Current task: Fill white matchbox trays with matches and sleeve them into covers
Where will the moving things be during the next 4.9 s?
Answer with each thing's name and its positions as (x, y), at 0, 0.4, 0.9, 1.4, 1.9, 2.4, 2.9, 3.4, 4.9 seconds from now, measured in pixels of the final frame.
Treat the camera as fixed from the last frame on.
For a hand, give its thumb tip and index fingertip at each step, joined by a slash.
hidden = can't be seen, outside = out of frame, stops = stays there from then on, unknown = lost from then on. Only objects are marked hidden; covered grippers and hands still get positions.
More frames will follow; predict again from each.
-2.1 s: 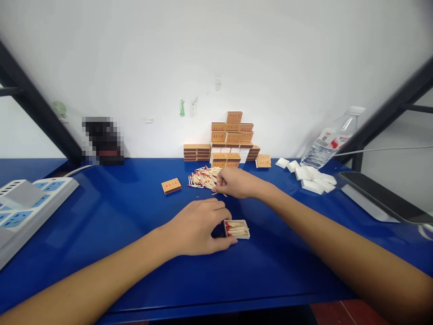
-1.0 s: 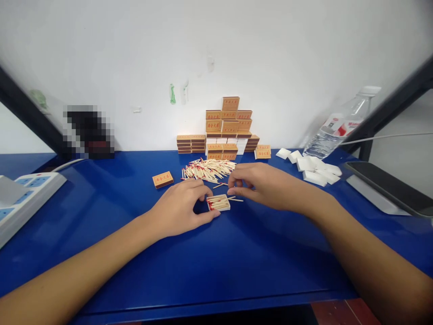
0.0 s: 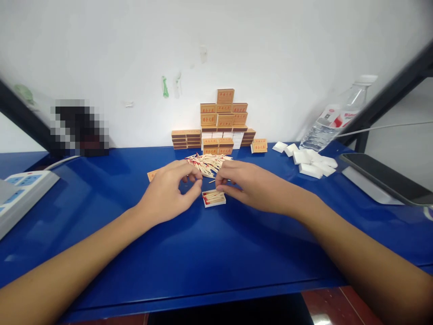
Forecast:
red-tipped match: hidden hidden hidden (220, 178) (218, 182) (217, 195) (217, 194) hidden hidden
left hand: (198, 182)/(201, 183) (202, 195)/(202, 198) (206, 192)/(206, 197) (207, 195)/(208, 198) (210, 193)/(210, 198) (215, 206)/(214, 193) (215, 206)/(216, 196) (215, 205)/(216, 201) (217, 206)/(220, 207)
right hand: (220, 188)/(221, 192) (227, 190)/(231, 193) (223, 191)/(228, 194) (228, 178)/(232, 180) (224, 182)/(231, 186) (222, 196)/(226, 197) (221, 195)/(230, 198) (226, 197)/(230, 200) (226, 201)/(231, 204)

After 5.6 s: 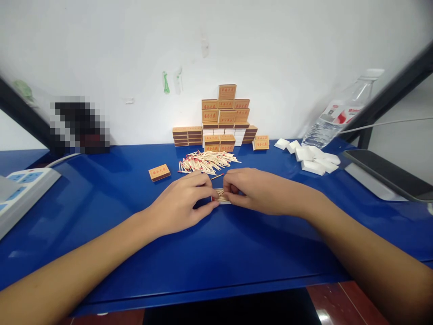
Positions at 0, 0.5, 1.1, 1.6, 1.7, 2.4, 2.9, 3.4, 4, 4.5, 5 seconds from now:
white matchbox tray with matches: (221, 197) (223, 195) (223, 197) (223, 196) (223, 196) (225, 200) (222, 193) (214, 187) (224, 202) (216, 191) (216, 190)
small bunch of matches: hidden hidden hidden hidden hidden hidden hidden hidden (206, 172) (216, 177) (213, 185)
left hand: (218, 202)/(219, 203) (217, 201)/(219, 201) (216, 199)/(216, 200) (217, 201)/(217, 201) (217, 200)/(218, 198) (221, 208)/(218, 197) (219, 201)/(215, 192) (211, 194)/(205, 187) (219, 210)/(215, 200) (212, 198)/(205, 192) (212, 197)/(204, 192)
right hand: (226, 196)/(232, 200) (233, 189)/(237, 195) (229, 190)/(228, 194) (226, 194)/(235, 198) (225, 195)/(236, 199) (217, 180)/(217, 182) (224, 164)/(220, 166) (213, 176)/(218, 178) (206, 173)/(209, 174) (222, 173)/(228, 178) (216, 185)/(220, 188)

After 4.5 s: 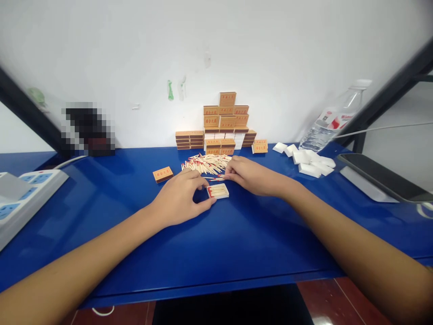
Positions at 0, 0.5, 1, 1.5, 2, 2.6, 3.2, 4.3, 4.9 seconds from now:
small bunch of matches: (218, 179) (215, 186) (220, 185) (220, 187) (219, 189) (216, 188) hidden hidden hidden
right hand: (224, 174)/(229, 180) (218, 186)/(221, 189) (226, 183)/(230, 185) (225, 183)/(232, 187) (224, 186)/(231, 188) (219, 186)/(221, 189) (220, 187)/(222, 189) (223, 179)/(225, 183) (222, 178)/(223, 179)

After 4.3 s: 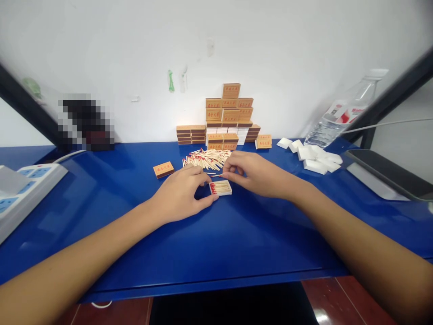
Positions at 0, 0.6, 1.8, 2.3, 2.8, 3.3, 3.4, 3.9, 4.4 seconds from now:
red-tipped match: (218, 175) (217, 176) (217, 184) hidden hidden hidden hidden hidden hidden
red-tipped match: hidden hidden (211, 173) (211, 173) (217, 181) (217, 184) (217, 185) hidden hidden
right hand: (224, 175)/(227, 179) (223, 174)/(224, 175) (223, 185)/(226, 187) (212, 171)/(217, 175) (222, 183)/(228, 187) (220, 184)/(226, 188) (220, 184)/(226, 188) (240, 159)/(245, 162) (260, 146)/(267, 136)

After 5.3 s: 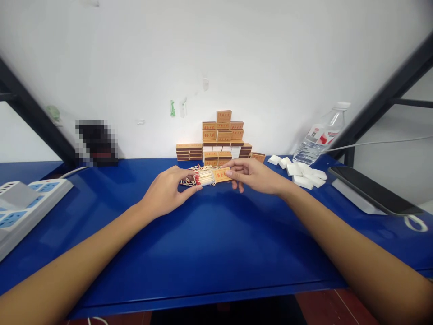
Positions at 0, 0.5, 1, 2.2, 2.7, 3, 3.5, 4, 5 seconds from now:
white matchbox tray with matches: (204, 178) (208, 181) (210, 186) hidden hidden hidden hidden hidden hidden
orange matchbox cover: (223, 174) (224, 178) (220, 182) (179, 140) (183, 140) (183, 141) (184, 139) (188, 140) (196, 140)
left hand: (200, 187)/(197, 176) (203, 190)/(200, 180) (210, 196)/(205, 185) (176, 146)/(173, 141) (181, 145)/(179, 142) (181, 145)/(179, 143) (179, 143)/(179, 143) (184, 142)/(182, 141) (198, 143)/(192, 144)
right hand: (224, 173)/(221, 173) (219, 170)/(219, 181) (218, 167)/(212, 176) (221, 168)/(218, 164) (220, 169)/(218, 168) (219, 170)/(218, 171) (219, 170)/(217, 174) (219, 170)/(218, 174) (235, 156)/(232, 154)

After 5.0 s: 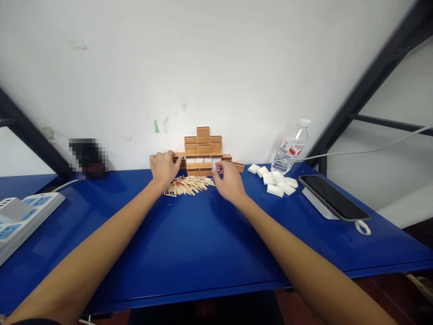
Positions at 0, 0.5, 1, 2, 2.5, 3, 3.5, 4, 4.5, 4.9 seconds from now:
orange matchbox cover: (239, 167) (239, 167) (239, 167) (224, 178) (190, 215) (173, 214) (177, 216) stops
left hand: (182, 156)/(177, 157) (178, 159)/(179, 160) (177, 161)/(178, 153) (189, 204)/(192, 198) (195, 221)/(196, 210) (174, 218)/(173, 217) (196, 219)/(192, 202) (200, 224)/(205, 216) (195, 216)/(197, 215) (195, 216)/(197, 204)
right hand: (214, 169)/(212, 166) (216, 166)/(217, 150) (217, 166)/(218, 151) (226, 178)/(230, 181) (241, 170)/(244, 170) (254, 167)/(257, 169) (203, 186)/(210, 194) (210, 184)/(211, 180) (214, 186)/(217, 185) (211, 184)/(214, 186)

